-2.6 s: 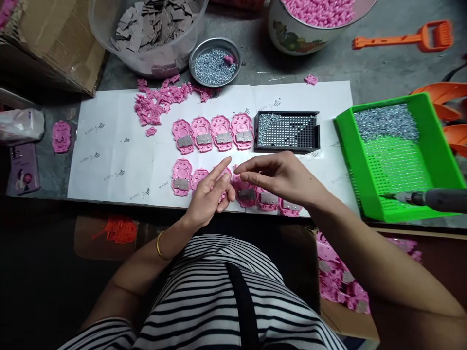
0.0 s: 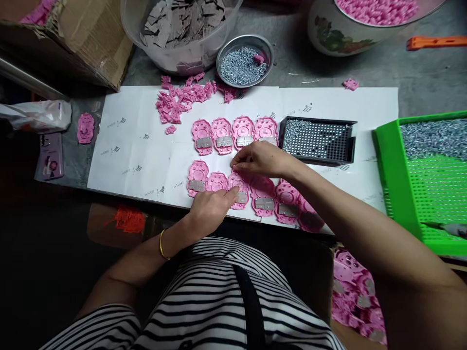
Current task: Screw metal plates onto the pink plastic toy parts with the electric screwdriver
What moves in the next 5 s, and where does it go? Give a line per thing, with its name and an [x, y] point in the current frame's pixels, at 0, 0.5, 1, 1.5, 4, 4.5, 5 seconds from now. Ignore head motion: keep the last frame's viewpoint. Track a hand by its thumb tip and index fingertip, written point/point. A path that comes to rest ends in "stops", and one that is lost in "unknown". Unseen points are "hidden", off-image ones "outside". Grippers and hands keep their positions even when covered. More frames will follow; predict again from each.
brown cardboard box: [358, 297] [358, 297] [358, 297] [358, 297] [427, 348] outside outside
left hand: [234, 199]/[235, 188] [233, 198]/[234, 187] [233, 198]/[233, 187] [231, 193]/[231, 182] [361, 242]/[358, 245] [359, 242]/[356, 246] [357, 241]/[355, 246]
right hand: [237, 167]/[233, 168] [238, 165]/[230, 166] [236, 167]/[230, 163] [237, 163]/[230, 151] unknown

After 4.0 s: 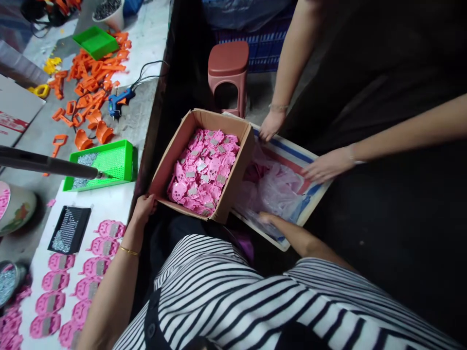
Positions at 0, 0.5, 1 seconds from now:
clear plastic bag: hidden [270, 188] [304, 171]

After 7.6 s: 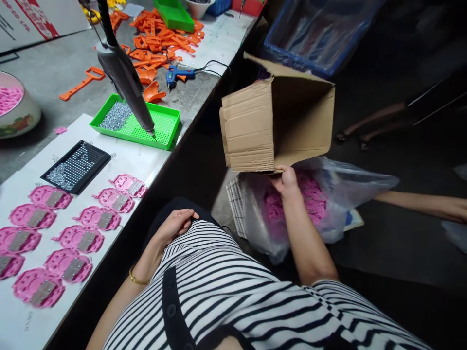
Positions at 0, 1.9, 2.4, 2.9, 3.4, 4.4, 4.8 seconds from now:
brown cardboard box: [281, 119] [214, 174] [215, 171] [211, 183] stops
handful of small pink plastic pegs: hidden [170, 229] [167, 242] [162, 259] [108, 283] [85, 255] hidden
left hand: [196, 209]/[197, 218] [178, 216]/[182, 208] [161, 216]/[157, 236] [175, 235]/[167, 240] [104, 255]/[105, 282] [66, 235]/[105, 242] [73, 232]/[111, 246]
right hand: [273, 162]/[270, 165] [215, 206]/[217, 207] [214, 193]/[214, 194] [209, 184]/[204, 185] [165, 211]/[165, 209] [92, 235]/[84, 231] [92, 234]/[87, 235]

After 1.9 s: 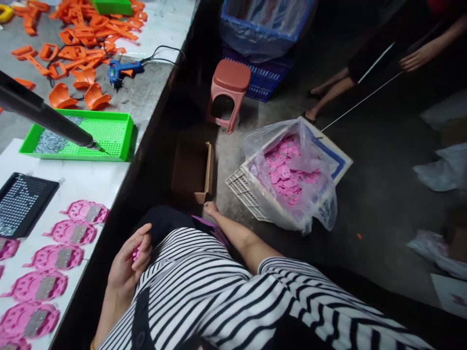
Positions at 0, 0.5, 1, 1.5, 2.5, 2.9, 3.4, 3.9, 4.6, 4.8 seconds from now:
brown cardboard box: [193, 173] [191, 171] [188, 185] stops
handful of small pink plastic pegs: [136, 256] [130, 274] [124, 298] [63, 343] [27, 321] hidden hidden hidden hidden hidden
left hand: [143, 238]/[148, 228] [121, 245]/[121, 268] [136, 265]/[129, 273] [53, 312]/[59, 343] outside/[55, 295] outside/[62, 298] outside outside outside outside
right hand: [200, 206]/[202, 206] [194, 194]/[195, 195] [173, 195]/[168, 197] [122, 240]/[125, 235] [33, 294]/[20, 293] [31, 294]/[24, 297] [60, 212]/[68, 204] [4, 240]/[19, 231] [29, 260]/[34, 259] [41, 248]/[44, 248]

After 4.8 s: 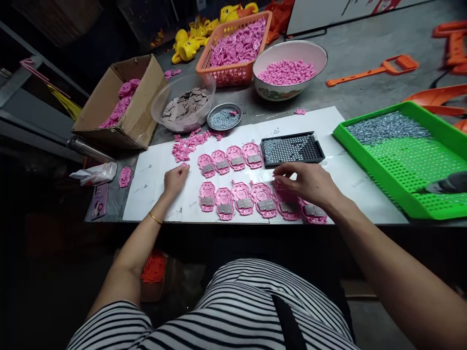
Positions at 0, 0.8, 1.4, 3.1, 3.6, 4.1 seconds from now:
left hand: [188, 166]/[181, 178] [186, 156]/[182, 173] [244, 79]/[245, 90] unknown
right hand: [278, 177]/[274, 176] [288, 161]/[285, 160] [326, 29]/[332, 19] unknown

